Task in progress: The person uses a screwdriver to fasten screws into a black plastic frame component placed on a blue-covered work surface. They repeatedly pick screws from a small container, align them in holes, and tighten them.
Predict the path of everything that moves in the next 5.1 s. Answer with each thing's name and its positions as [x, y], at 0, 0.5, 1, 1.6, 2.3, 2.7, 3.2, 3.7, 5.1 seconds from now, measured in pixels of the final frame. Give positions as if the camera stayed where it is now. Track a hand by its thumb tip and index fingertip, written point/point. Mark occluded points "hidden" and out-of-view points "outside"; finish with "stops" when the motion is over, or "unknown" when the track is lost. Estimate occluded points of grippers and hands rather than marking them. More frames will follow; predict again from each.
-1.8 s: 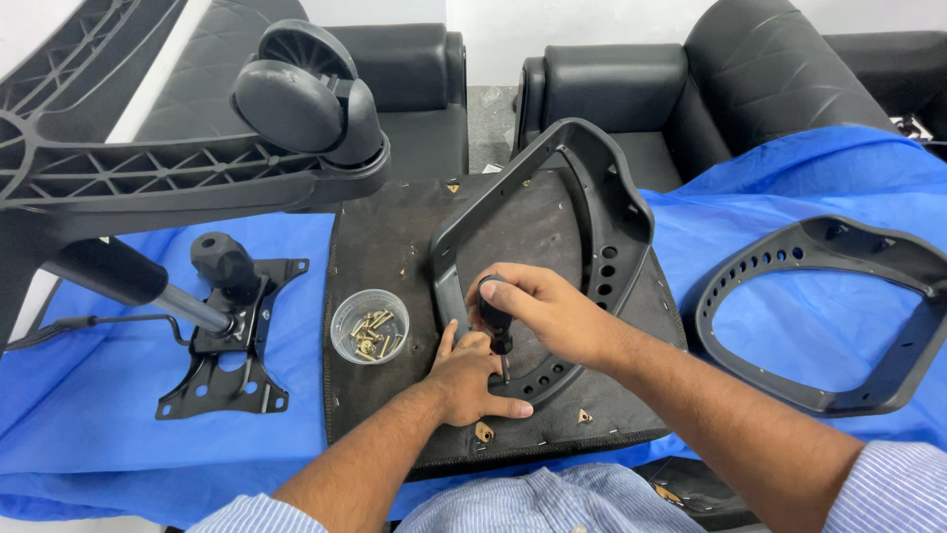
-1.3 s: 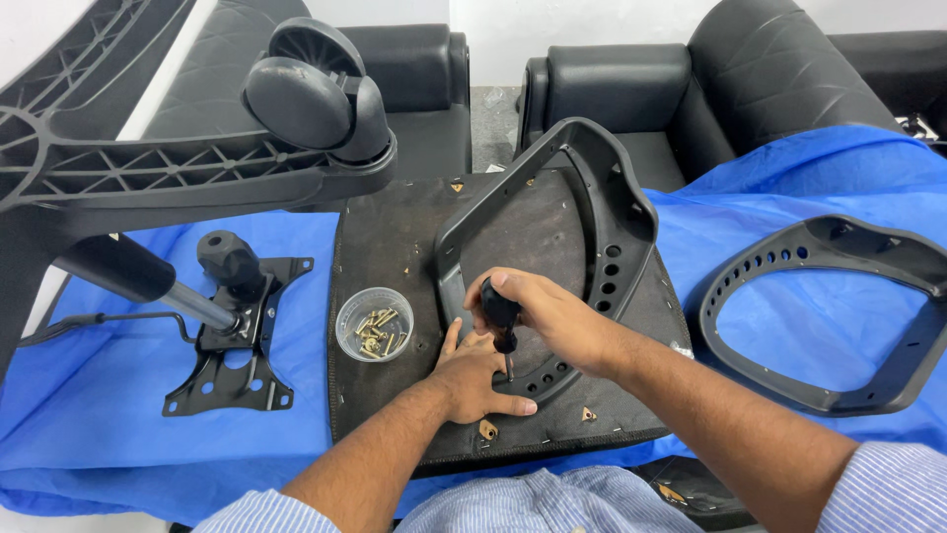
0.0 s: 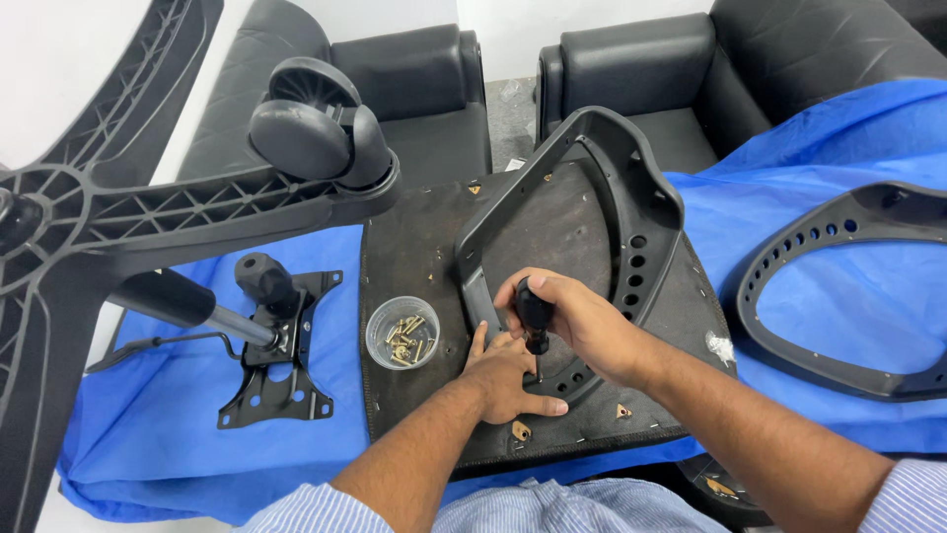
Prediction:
black-handled screwdriver: [534, 321] [534, 335] [530, 330] [543, 319] [578, 308] [570, 322] [582, 319] [573, 329] [573, 332]
black plastic armrest frame: [638, 230] [644, 234] [645, 239] [629, 229] [607, 214] stops
left hand: [566, 414]/[533, 379] [566, 417]/[541, 362] [566, 421]/[547, 372] [576, 412]/[527, 376] [607, 408]/[561, 378] [603, 416]/[560, 376] [594, 420]/[557, 383] stops
right hand: [534, 281]/[503, 309] [512, 301]/[501, 323] [526, 287]/[492, 305] [537, 278]/[510, 303] [576, 256]/[541, 283] [565, 272]/[538, 300] [593, 260]/[556, 278] [565, 285]/[560, 299] [568, 296]/[538, 311]

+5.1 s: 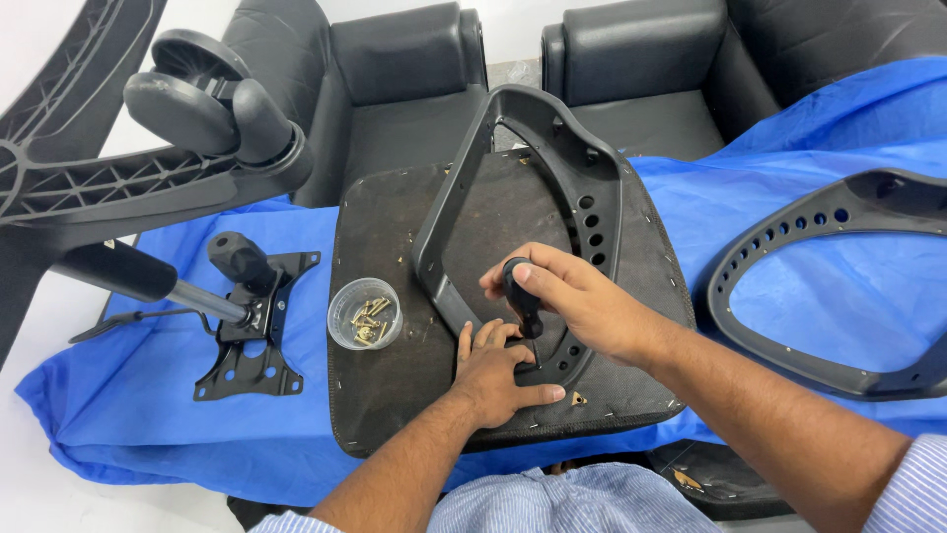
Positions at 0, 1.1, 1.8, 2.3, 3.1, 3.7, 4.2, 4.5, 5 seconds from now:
black-handled screwdriver: [525, 306] [530, 305] [535, 302] [536, 300] [540, 294] [537, 298] [533, 300] [530, 309] [538, 303]
right hand: [519, 268]/[494, 285] [520, 270]/[501, 288] [530, 261]/[507, 278] [532, 265]/[513, 273] [527, 274]/[515, 249] [550, 274]/[517, 255] [543, 257]/[512, 273] [537, 270]/[504, 288] [548, 257]/[517, 284]

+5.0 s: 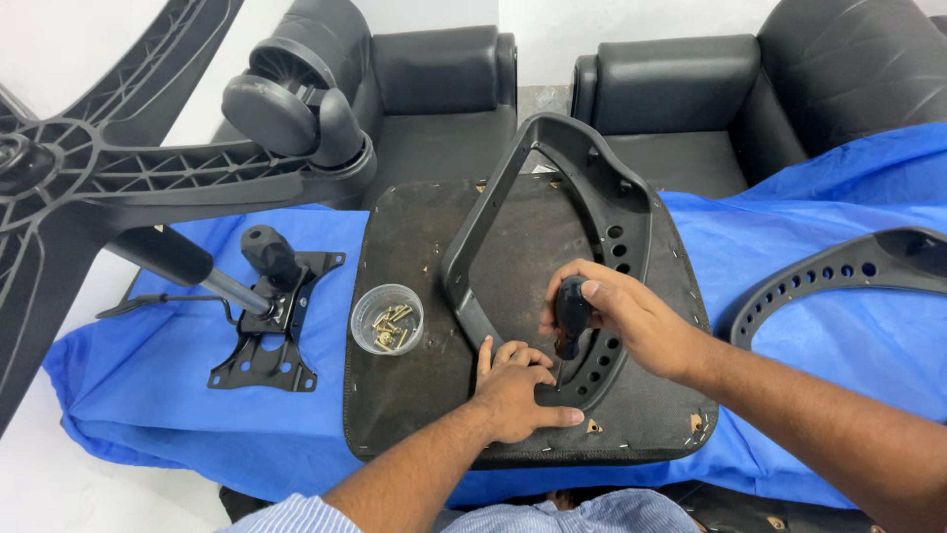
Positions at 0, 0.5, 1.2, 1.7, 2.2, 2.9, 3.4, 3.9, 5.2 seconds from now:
black-handled screwdriver: [570, 326] [576, 327] [571, 326] [568, 326] [572, 322] [571, 323] [593, 314] [643, 281] [625, 296]
black plastic armrest frame: [614, 221] [613, 225] [611, 226] [616, 221] [614, 224] [614, 227] [601, 217] [580, 198] [586, 190]
left hand: [582, 424]/[549, 391] [581, 422]/[548, 392] [580, 425]/[547, 391] [581, 425]/[550, 392] [580, 421]/[549, 387] [572, 429]/[550, 387] [592, 423]/[564, 384] [642, 390]/[605, 364] [616, 392]/[600, 364]
right hand: [585, 282]/[550, 305] [596, 286]/[557, 305] [591, 277]/[548, 295] [570, 282]/[552, 295] [587, 272]/[547, 292] [585, 279]/[545, 296] [612, 263]/[572, 279] [668, 229]/[629, 242] [634, 247]/[615, 257]

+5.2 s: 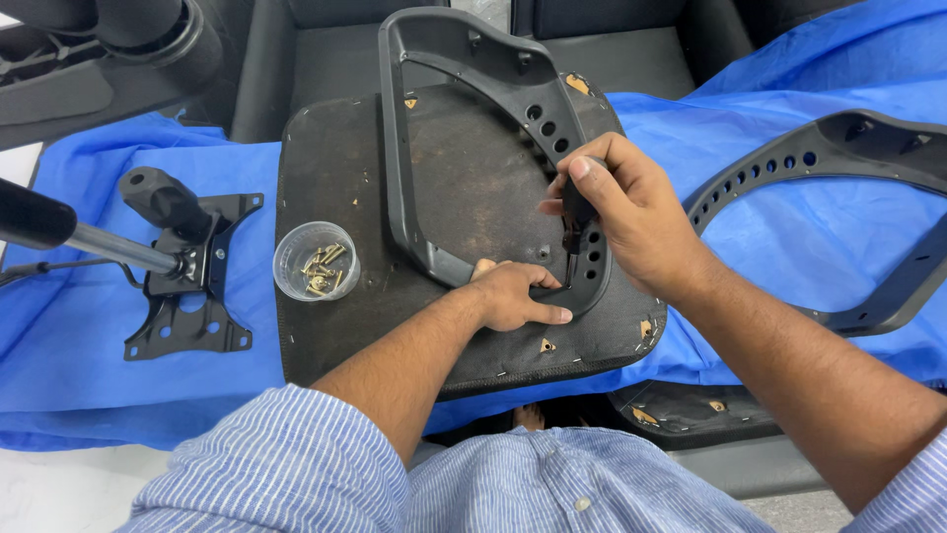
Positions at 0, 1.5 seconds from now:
right hand: [582, 160]/[561, 175] [555, 176]/[550, 173]

